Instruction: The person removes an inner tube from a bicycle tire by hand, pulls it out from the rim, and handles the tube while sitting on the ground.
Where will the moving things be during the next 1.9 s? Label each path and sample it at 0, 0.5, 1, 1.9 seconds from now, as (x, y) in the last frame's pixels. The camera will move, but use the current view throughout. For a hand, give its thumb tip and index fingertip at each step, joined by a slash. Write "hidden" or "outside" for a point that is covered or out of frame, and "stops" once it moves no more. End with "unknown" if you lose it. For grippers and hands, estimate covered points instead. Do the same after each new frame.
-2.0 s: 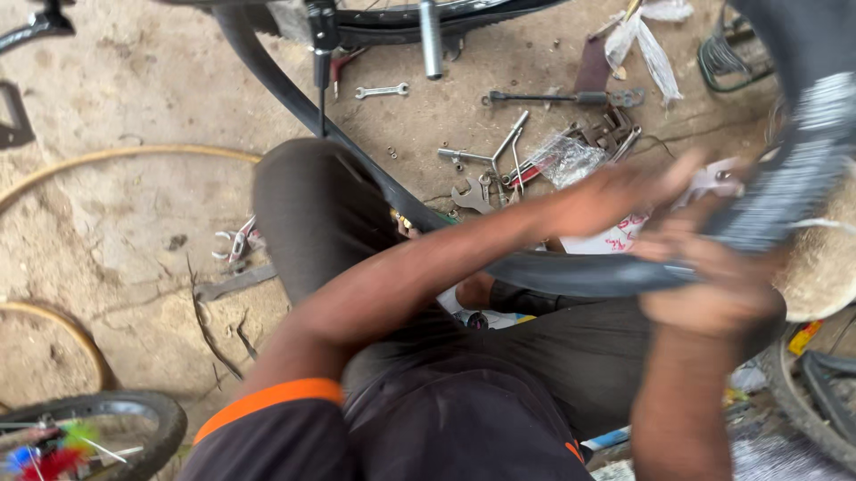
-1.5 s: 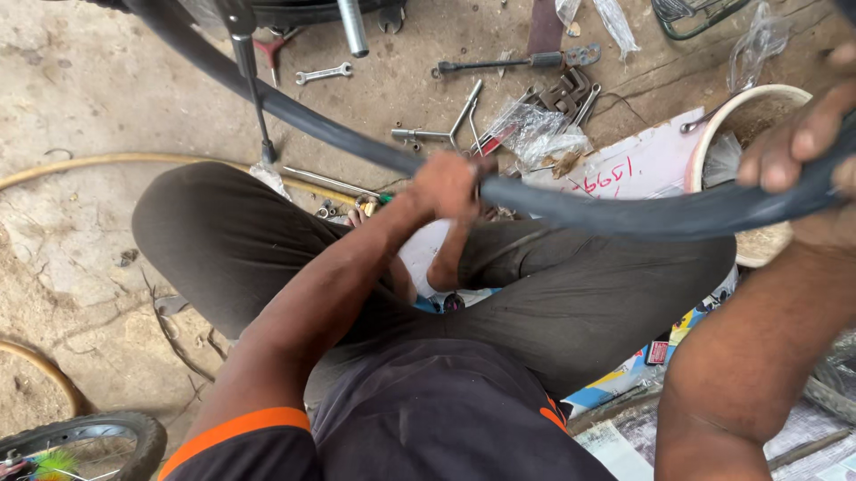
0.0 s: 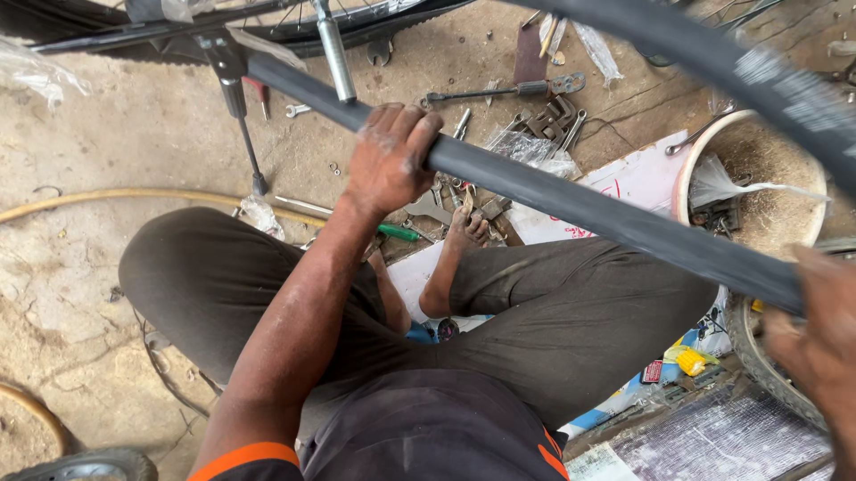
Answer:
black rubber inner tube: (562, 200) (499, 196) (467, 189) (439, 189)
left hand: (431, 154)/(436, 121) (418, 163)/(421, 140) outside outside
right hand: (764, 294)/(786, 264) (564, 79)/(572, 50) outside outside

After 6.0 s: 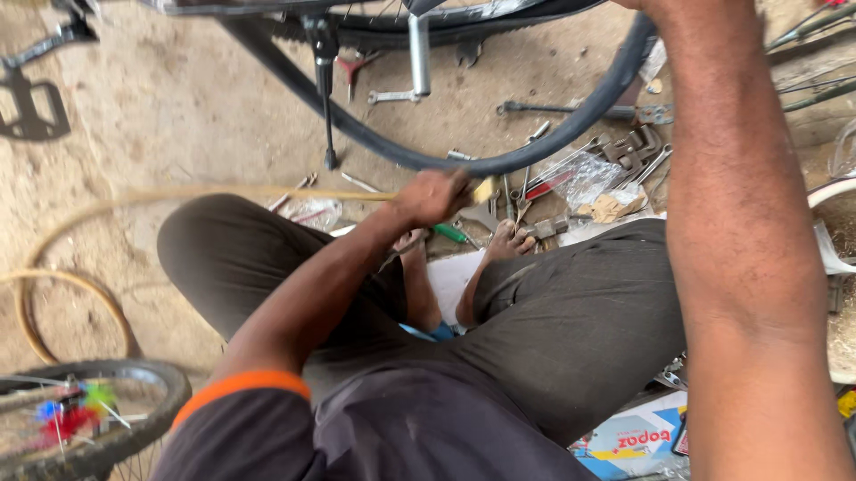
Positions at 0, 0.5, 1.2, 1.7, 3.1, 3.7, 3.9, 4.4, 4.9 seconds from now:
black rubber inner tube: (515, 160) (518, 165) (505, 146) (507, 145) (500, 133) (512, 118) (519, 119) (523, 114) (399, 170)
yellow air hose with brass nozzle: (201, 192) (126, 244) (135, 231) (135, 230) (132, 232) (150, 225) (158, 223) (158, 225) (169, 225)
left hand: (470, 196)/(461, 182) (487, 91)/(475, 44) (497, 39)/(491, 11) (501, 40)/(494, 13) (503, 38)/(486, 17) (506, 39)/(511, 36) (504, 34)/(506, 23) (500, 28)/(504, 29) (511, 80)/(509, 77)
right hand: (571, 3)/outside outside outside outside (500, 11)/outside (510, 18)/outside (511, 13)/outside (515, 16)/outside (515, 26)/outside

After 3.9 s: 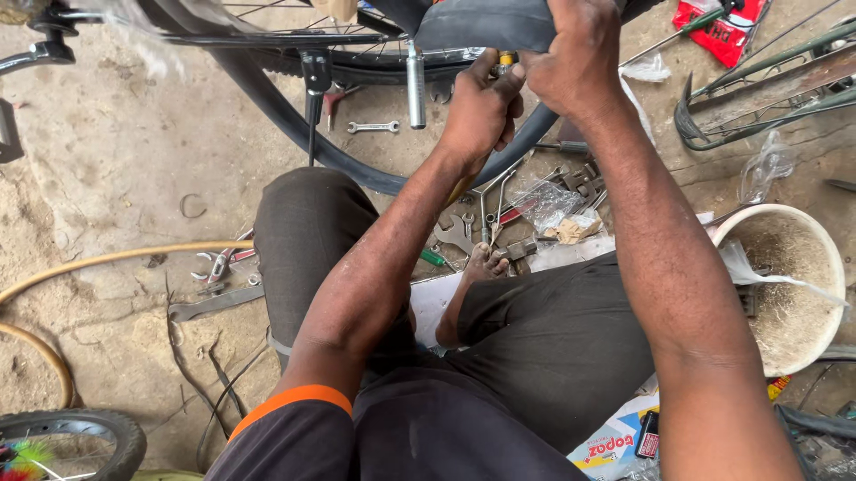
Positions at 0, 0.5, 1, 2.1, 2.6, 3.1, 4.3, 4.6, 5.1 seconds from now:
black rubber inner tube: (522, 144) (521, 140) (407, 191) (453, 171) (492, 134) (492, 134) (474, 219) (454, 213) (462, 223)
yellow air hose with brass nozzle: (154, 250) (155, 253) (159, 253) (123, 178) stops
left hand: (521, 67)/(514, 58) (518, 63)/(513, 64) (517, 108)/(512, 106) (381, 89)/(388, 83) unknown
right hand: (523, 50)/(536, 10) (521, 53)/(540, 23) (526, 61)/(531, 36) (524, 180)/(540, 97) (392, 175)/(379, 155) (450, 145)/(447, 140) (585, 65)/(606, 48) (480, 25)/outside outside

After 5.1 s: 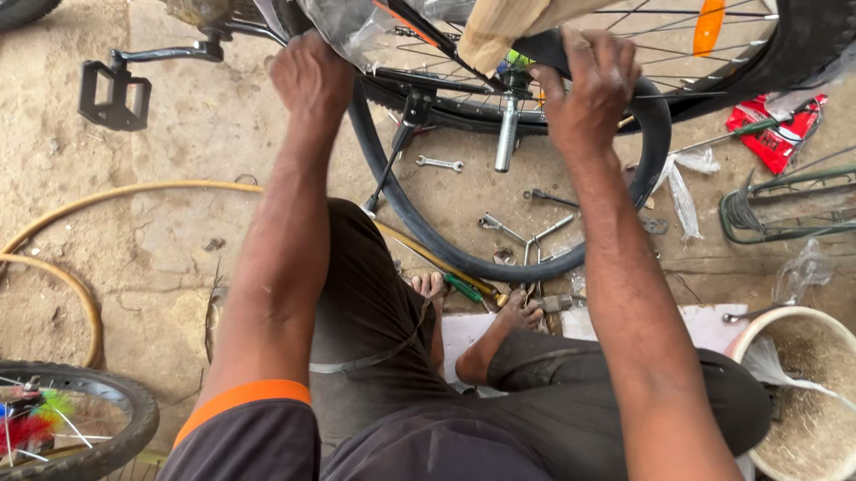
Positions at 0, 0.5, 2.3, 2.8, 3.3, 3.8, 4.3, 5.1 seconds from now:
black rubber inner tube: (515, 273) (573, 278) (573, 278) (573, 278) (573, 278) (576, 284) (569, 288) (595, 302)
clear plastic wrapping scrap: hidden hidden (497, 242) (500, 263) stops
left hand: (332, 43)/(331, 61) (132, 52)/(197, 53) unknown
right hand: (532, 63)/(569, 27) (503, 75)/(515, 53) (498, 215)/(517, 205) (584, 69)/(581, 38) (777, 86)/(843, 69) (660, 124)/(693, 116) (684, 166)/(703, 150) (727, 274)/(719, 268)

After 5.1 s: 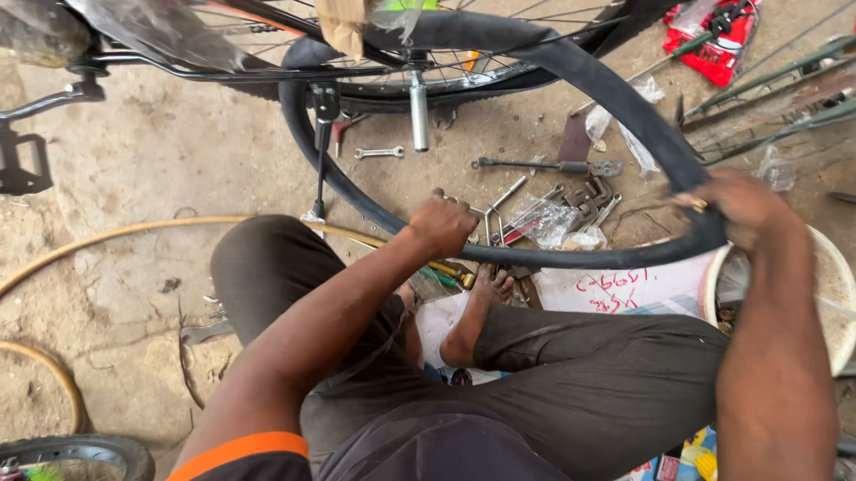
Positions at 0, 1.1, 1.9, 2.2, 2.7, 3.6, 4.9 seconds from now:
black rubber inner tube: (562, 258) (547, 263) (538, 274) (526, 271) (529, 274) (536, 287) (527, 288)
yellow air hose with brass nozzle: (147, 224) (246, 220) (243, 259) (235, 247) (238, 233) (221, 239) (201, 231)
left hand: (458, 231)/(456, 231) (485, 288)/(483, 284) (535, 159)/(550, 180) (533, 166)/(547, 182) (546, 173)/(545, 184) (553, 192)/(545, 197) (517, 161)/(514, 120)
right hand: (675, 201)/(668, 197) (642, 215)/(635, 189) (579, 200)/(600, 166) (570, 196)/(590, 165) (570, 199)/(591, 173) (567, 212)/(584, 190) (565, 213)/(584, 193)

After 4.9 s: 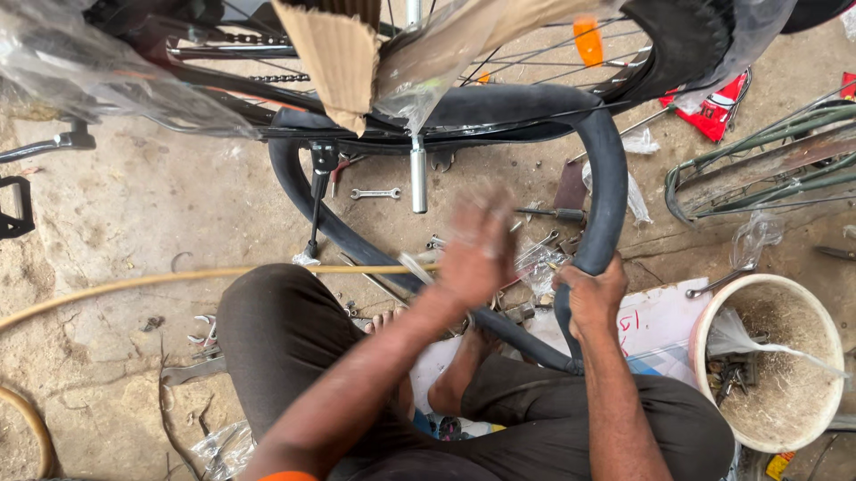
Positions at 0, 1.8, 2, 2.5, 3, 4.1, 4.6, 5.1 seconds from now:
black rubber inner tube: (522, 339) (543, 339) (544, 336) (580, 346) (540, 330) (535, 333) (544, 342) (546, 340)
left hand: (514, 224)/(512, 185) (500, 230)/(505, 206) (535, 276)/(530, 247) (559, 348)/(543, 323) (454, 237)/(446, 231) (510, 181)/(507, 158) unknown
right hand: (560, 271)/(579, 251) (638, 268)/(662, 240) (639, 265)/(659, 235) (638, 265)/(658, 237) (635, 261)/(659, 231) (629, 255)/(659, 232) (642, 254)/(675, 224) (527, 149)/(540, 117)

